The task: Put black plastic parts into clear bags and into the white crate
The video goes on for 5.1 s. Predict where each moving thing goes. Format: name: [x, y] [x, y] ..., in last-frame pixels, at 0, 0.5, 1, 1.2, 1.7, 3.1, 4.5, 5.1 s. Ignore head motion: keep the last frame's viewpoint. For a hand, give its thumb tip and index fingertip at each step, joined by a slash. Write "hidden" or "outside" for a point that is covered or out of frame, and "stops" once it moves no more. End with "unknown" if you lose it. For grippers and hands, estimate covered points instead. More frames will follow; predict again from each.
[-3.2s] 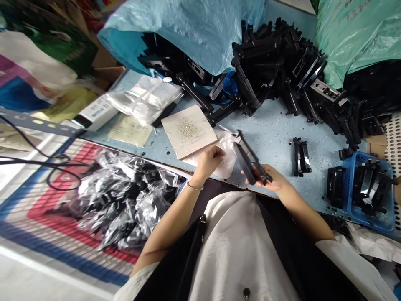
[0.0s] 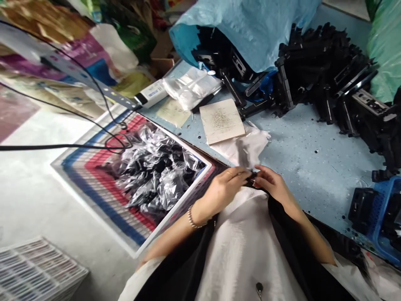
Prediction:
black plastic part: [244, 161] [120, 170] hidden hidden hidden hidden hidden hidden
clear plastic bag: [246, 156] [121, 168] hidden hidden hidden hidden hidden hidden
black plastic part: [257, 108] [257, 108] [257, 108] [257, 108] [264, 99] [299, 150] hidden [339, 146]
black plastic part: hidden hidden hidden hidden hidden hidden [351, 149] [311, 135]
left hand: [243, 181]/[252, 174] [137, 167]/[139, 164] [206, 163]/[207, 163] [242, 143]/[244, 142] [267, 111]/[264, 103] [283, 122]/[278, 115] [319, 149]/[306, 154] [286, 137]/[280, 131]
right hand: [256, 177]/[254, 169] [256, 174]/[254, 171] [262, 173]/[260, 171] [268, 170]/[266, 168] [288, 167]/[282, 165] [293, 166]/[293, 170] [326, 151]/[315, 154] [304, 143]/[301, 139]

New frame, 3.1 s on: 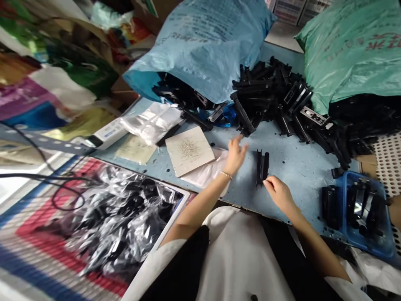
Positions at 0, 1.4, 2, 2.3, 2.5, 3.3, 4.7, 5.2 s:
black plastic part: [262, 167] hidden [284, 165] [301, 172] [301, 172] [301, 172] [301, 172] [283, 193]
black plastic part: hidden [288, 170] [262, 158] [277, 172] stops
black plastic part: hidden [291, 122] [291, 122] [287, 124] [285, 134] [277, 156] [281, 160] [274, 159]
left hand: [248, 141]/[243, 135] [276, 165]/[271, 168] [252, 155]/[248, 149] [257, 165]/[256, 156] [265, 154]/[263, 148] [273, 154]/[268, 158] [270, 156]/[267, 158] [265, 155]/[262, 152]
right hand: [264, 181]/[265, 185] [283, 165]/[278, 167] [270, 157]/[267, 153] [288, 132]/[287, 134] [292, 146]/[283, 152] [274, 174]/[271, 173] [266, 183]/[270, 188] [268, 190]/[273, 188]

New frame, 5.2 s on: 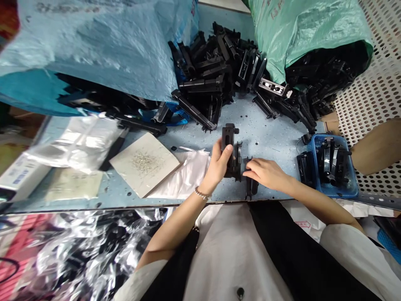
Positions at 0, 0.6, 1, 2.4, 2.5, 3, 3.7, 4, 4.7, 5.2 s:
black plastic part: [251, 180] [266, 165] [266, 165] [266, 165] [266, 165] [266, 165] [266, 165] [266, 165] [266, 162] [270, 158]
black plastic part: [237, 162] [237, 162] [237, 162] [237, 162] [237, 162] [237, 162] [237, 162] [237, 162] [252, 165] [257, 163]
black plastic part: [229, 149] [240, 169] [243, 168] stops
black plastic part: [264, 105] [266, 104] [258, 110] [228, 157] [225, 154] [223, 166] [229, 166] stops
black plastic part: [273, 88] [273, 88] [273, 88] [273, 88] [273, 88] [274, 99] [246, 163] [229, 162] [212, 168] [214, 188]
left hand: [228, 144]/[227, 141] [233, 165]/[230, 158] [233, 156]/[233, 148] [233, 149]/[231, 153] [234, 156]/[226, 150] [226, 161]/[218, 149] [245, 154]/[244, 154] [230, 151]/[231, 152] [214, 163]/[211, 154] [218, 169]/[230, 176]
right hand: [244, 177]/[249, 174] [268, 122]/[271, 117] [270, 113]/[269, 116] [230, 184]/[236, 182] [230, 183]/[233, 184] [276, 101]/[275, 104] [244, 147]/[247, 149] [230, 190]/[235, 184] [248, 178]/[249, 170] [253, 177]/[247, 163]

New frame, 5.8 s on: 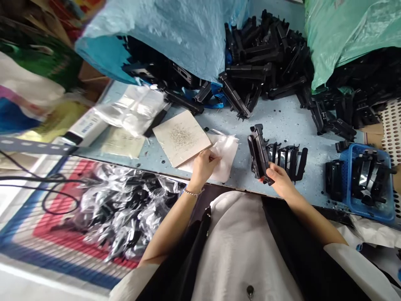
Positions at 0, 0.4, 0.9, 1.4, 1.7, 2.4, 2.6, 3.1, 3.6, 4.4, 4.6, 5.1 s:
black plastic part: [274, 156] [274, 156] [274, 156] [274, 156] [274, 156] [274, 156] [274, 156] [274, 156] [274, 156] [274, 156] [274, 156] [253, 166]
black plastic part: [258, 157] [258, 157] [258, 157] [258, 157] [258, 157] [258, 157] [258, 157] [256, 161] [231, 164] [218, 166] [163, 180] hidden
black plastic part: [260, 153] [235, 160] [225, 170] [221, 172] [233, 164] [171, 206] [141, 206] hidden hidden hidden hidden hidden
clear plastic bag: [222, 156] [219, 159] [220, 157] [218, 156] [226, 156] [184, 190] [144, 204] hidden hidden hidden hidden hidden
clear plastic bag: hidden hidden hidden hidden hidden hidden hidden [218, 156] [219, 160] [217, 163] [163, 178] hidden
left hand: [219, 158]/[217, 161] [218, 160]/[211, 158] [208, 156]/[210, 155] [204, 158]/[211, 147] [216, 176]/[226, 168] [180, 217]/[197, 203] [145, 206]/[152, 197] [219, 165]/[219, 164] [211, 156]/[213, 155] [233, 198]/[240, 185] [184, 203]/[190, 194] [206, 167]/[208, 166]
right hand: [266, 170]/[260, 171] [252, 167]/[241, 176] [240, 170]/[231, 182] [234, 170]/[223, 182] [244, 164]/[232, 172] [225, 207]/[218, 191] [229, 190]/[224, 184] [262, 145]/[250, 147] [237, 172]/[234, 176] [228, 188]/[227, 181] [249, 174]/[239, 167] [265, 155]/[256, 152]

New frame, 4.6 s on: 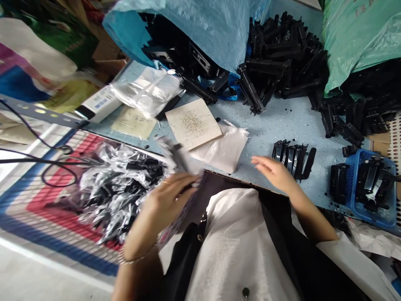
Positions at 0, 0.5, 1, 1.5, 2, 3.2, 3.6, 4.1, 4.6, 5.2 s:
black plastic part: [294, 160] [294, 160] [294, 160] [294, 160] [294, 160] [269, 157] [240, 160] [256, 153] [252, 154] [245, 160]
black plastic part: [280, 154] [262, 160] [248, 151] [236, 155] [229, 158] hidden hidden hidden hidden hidden
left hand: [195, 186]/[202, 177] [216, 155]/[218, 155] [221, 147]/[223, 147] [238, 172]/[253, 161] [237, 180]/[251, 165] [232, 148]/[230, 151] [222, 148]/[225, 145] [230, 148]/[228, 140] [225, 148]/[221, 153] [211, 146]/[217, 147]
right hand: [259, 167]/[249, 159] [274, 150]/[265, 147] [253, 163]/[251, 167] [246, 166]/[248, 166] [242, 167]/[241, 161] [278, 157]/[273, 155] [247, 170]/[248, 172] [260, 162]/[256, 165] [258, 163]/[251, 167] [251, 168]/[249, 168]

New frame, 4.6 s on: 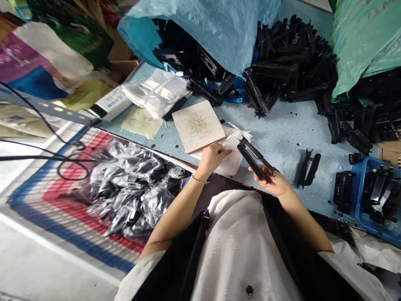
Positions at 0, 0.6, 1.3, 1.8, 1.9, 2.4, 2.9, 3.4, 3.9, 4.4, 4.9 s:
black plastic part: [309, 169] [309, 169] [309, 169] [309, 169] [309, 169] [307, 171] [281, 169] [246, 165] [238, 168] [242, 159] [169, 197]
black plastic part: [254, 158] [247, 163] [240, 157] [150, 181] [147, 181] hidden hidden hidden hidden hidden hidden
clear plastic bag: [232, 154] [228, 153] [239, 153] [153, 180] [148, 180] hidden hidden hidden hidden hidden hidden
clear plastic bag: hidden hidden hidden [227, 150] [227, 150] [233, 149] [235, 153] [231, 151] [233, 149] [241, 154] [175, 188]
left hand: [227, 151]/[223, 155] [214, 148]/[219, 149] [242, 179]/[259, 165] [160, 182]/[159, 182] [154, 180]/[151, 182] [236, 155]/[236, 157] [232, 154]/[225, 151] [224, 149]/[220, 147] [219, 148]/[229, 141] [242, 182]/[257, 171] [184, 194]/[190, 185]
right hand: [260, 167]/[253, 170] [252, 171]/[250, 172] [247, 167]/[248, 167] [254, 171]/[251, 167] [257, 172]/[253, 168] [323, 169]/[310, 161] unknown

